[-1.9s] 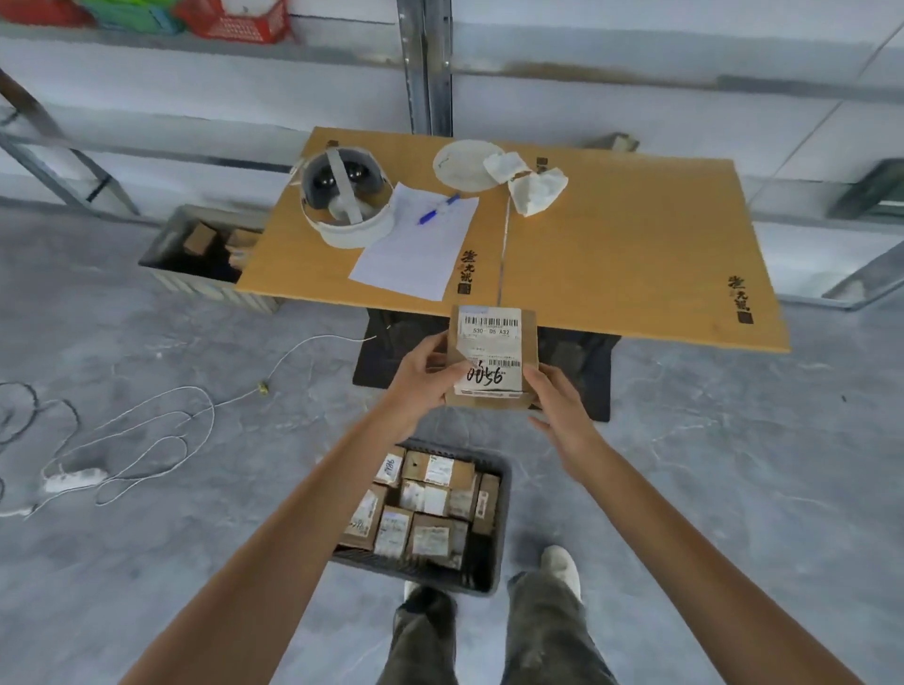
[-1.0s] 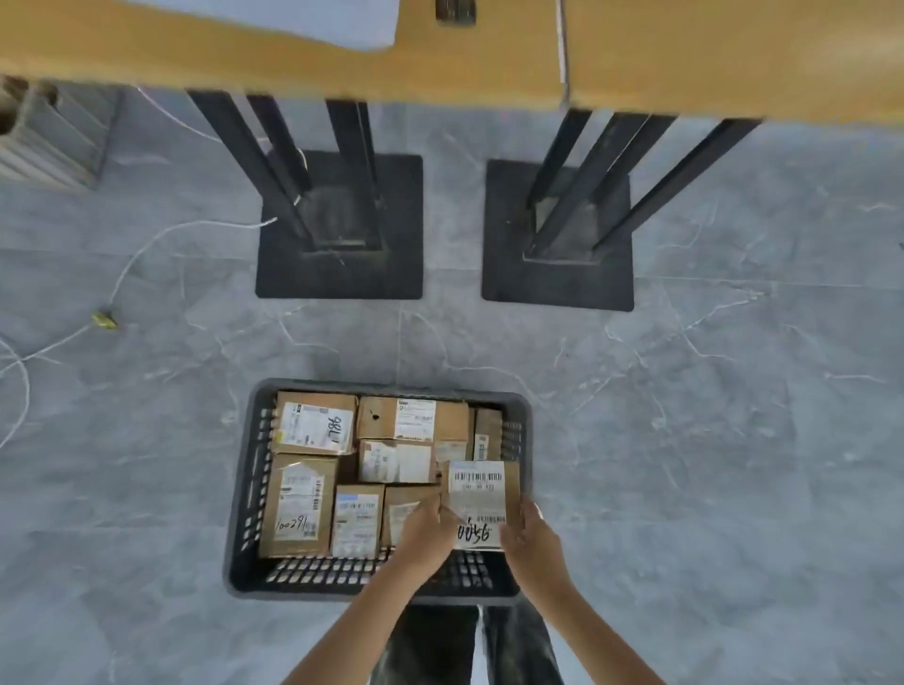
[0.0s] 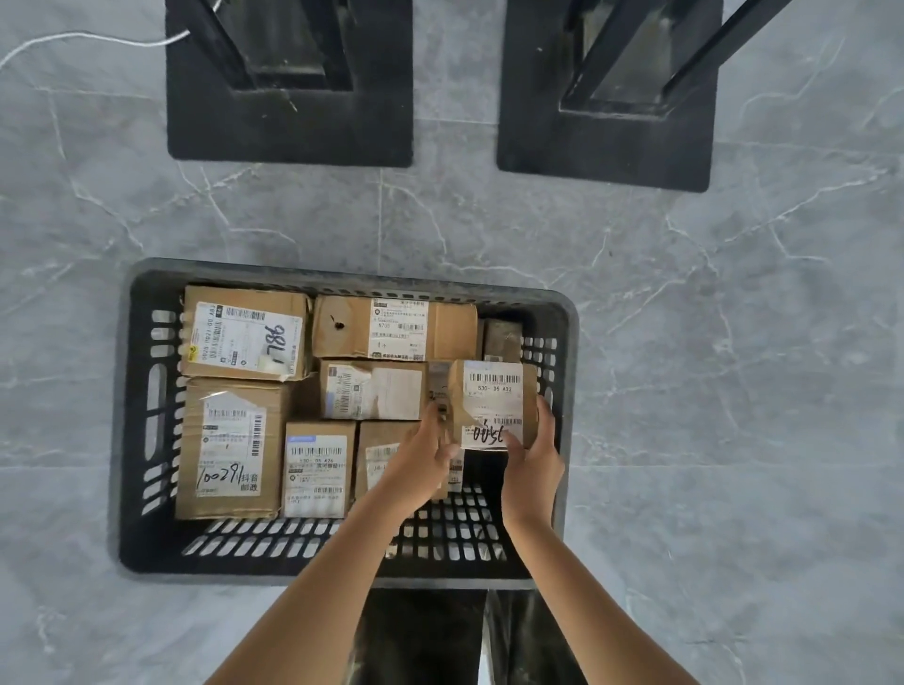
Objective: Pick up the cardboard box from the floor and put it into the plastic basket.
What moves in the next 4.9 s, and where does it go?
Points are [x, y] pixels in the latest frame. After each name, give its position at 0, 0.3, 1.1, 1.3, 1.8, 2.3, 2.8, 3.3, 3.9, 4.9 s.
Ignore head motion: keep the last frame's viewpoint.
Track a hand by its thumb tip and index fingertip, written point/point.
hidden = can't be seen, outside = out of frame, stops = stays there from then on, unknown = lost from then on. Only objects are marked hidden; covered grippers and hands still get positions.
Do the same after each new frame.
small cardboard box marked 9500: [493, 405] [479, 407] [489, 403] [480, 404] [478, 406] [458, 404] [464, 410] hidden hidden hidden
left hand: [461, 441]/[442, 394] [410, 491]/[430, 433] [470, 420]/[448, 393] [466, 424]/[440, 402] [452, 423]/[444, 412] [391, 436]/[391, 370] [429, 412]/[418, 384] unknown
right hand: [511, 432]/[538, 394] [517, 431]/[538, 399] [507, 445]/[532, 401] [505, 438]/[521, 394] [489, 441]/[520, 389] [482, 449]/[500, 390] [506, 439]/[518, 390] unknown

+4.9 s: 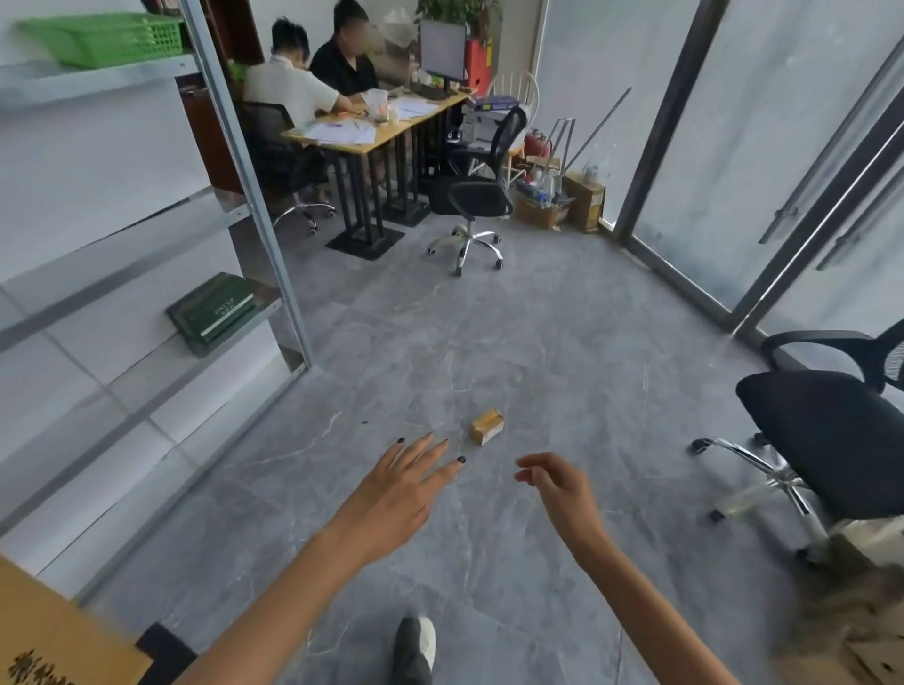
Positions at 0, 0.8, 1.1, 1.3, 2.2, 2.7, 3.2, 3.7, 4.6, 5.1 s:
cardboard box with yellow tape: [487, 427] [487, 427] [487, 427] [487, 427] [487, 425] [475, 329] [441, 210] [368, 228] [91, 500] outside
left hand: [429, 487]/[460, 448] [459, 326]/[462, 322] [482, 306]/[480, 304] [483, 300]/[484, 299] [478, 424]/[479, 423] [464, 327]/[455, 316] [417, 187]/[413, 191] [353, 217]/[340, 217] [46, 522]/outside outside
right hand: [536, 471]/[517, 464] [536, 332]/[523, 329] [553, 307]/[543, 307] [552, 305]/[543, 307] [498, 421]/[500, 418] [496, 327]/[494, 320] [460, 202]/[462, 185] [399, 211]/[391, 193] [110, 454]/[94, 454] outside

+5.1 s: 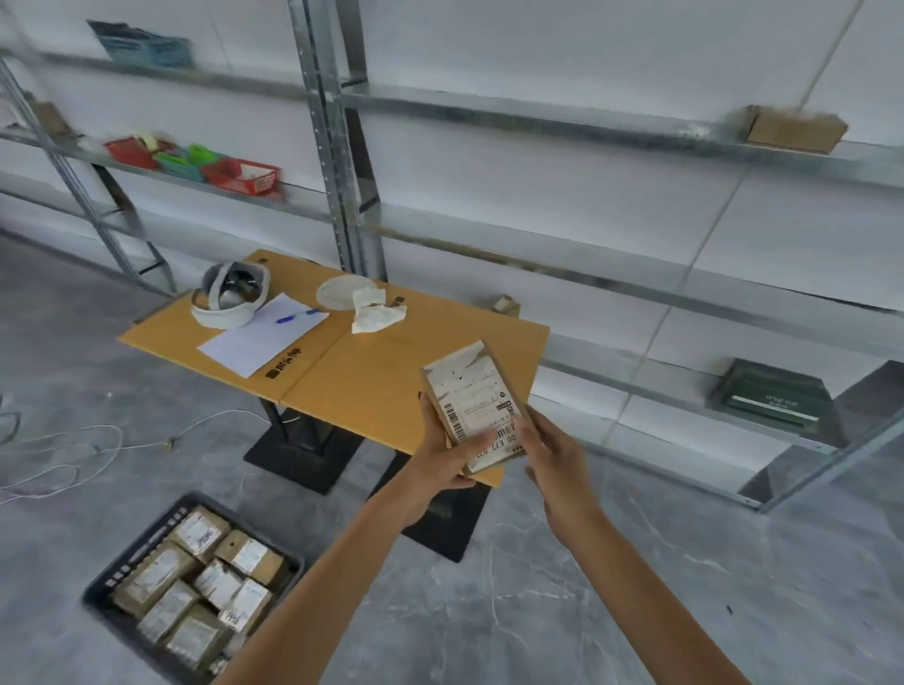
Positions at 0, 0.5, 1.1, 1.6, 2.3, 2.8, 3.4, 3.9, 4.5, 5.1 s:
cardboard box with yellow tape: [476, 407] [227, 403] [160, 350] [150, 330] [107, 421] [157, 568] [204, 632] [223, 632] [228, 640] [215, 637]
left hand: [494, 432]/[435, 387] [218, 419]/[225, 383] [154, 361]/[151, 350] [145, 338]/[151, 335] [107, 424]/[124, 422] [157, 566]/[160, 568] [214, 623]/[216, 624] [212, 645]/[236, 623] [218, 646]/[236, 634] [215, 627]/[231, 625]
right hand: [512, 415]/[507, 399] [256, 443]/[279, 401] [181, 383]/[195, 355] [155, 355]/[187, 336] [103, 445]/[152, 440] [170, 572]/[181, 585] [224, 626]/[205, 652] [219, 642]/[253, 628] [201, 669]/[232, 635] [198, 656]/[239, 626]

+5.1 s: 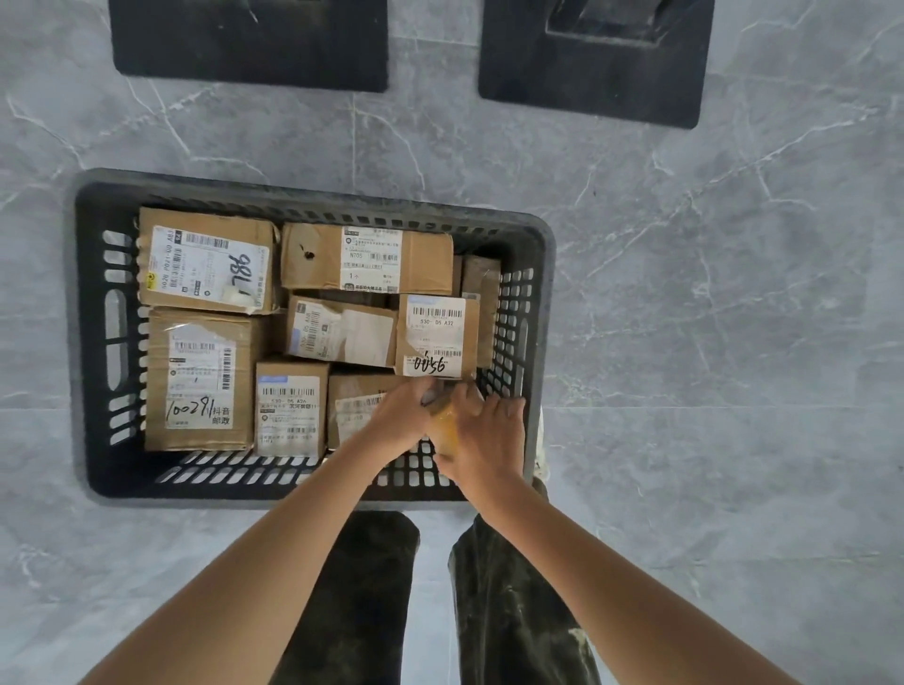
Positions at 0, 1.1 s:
left hand: [427, 405]/[441, 384] [430, 441]/[445, 422]
right hand: [435, 451]/[468, 382] [457, 437]/[481, 409]

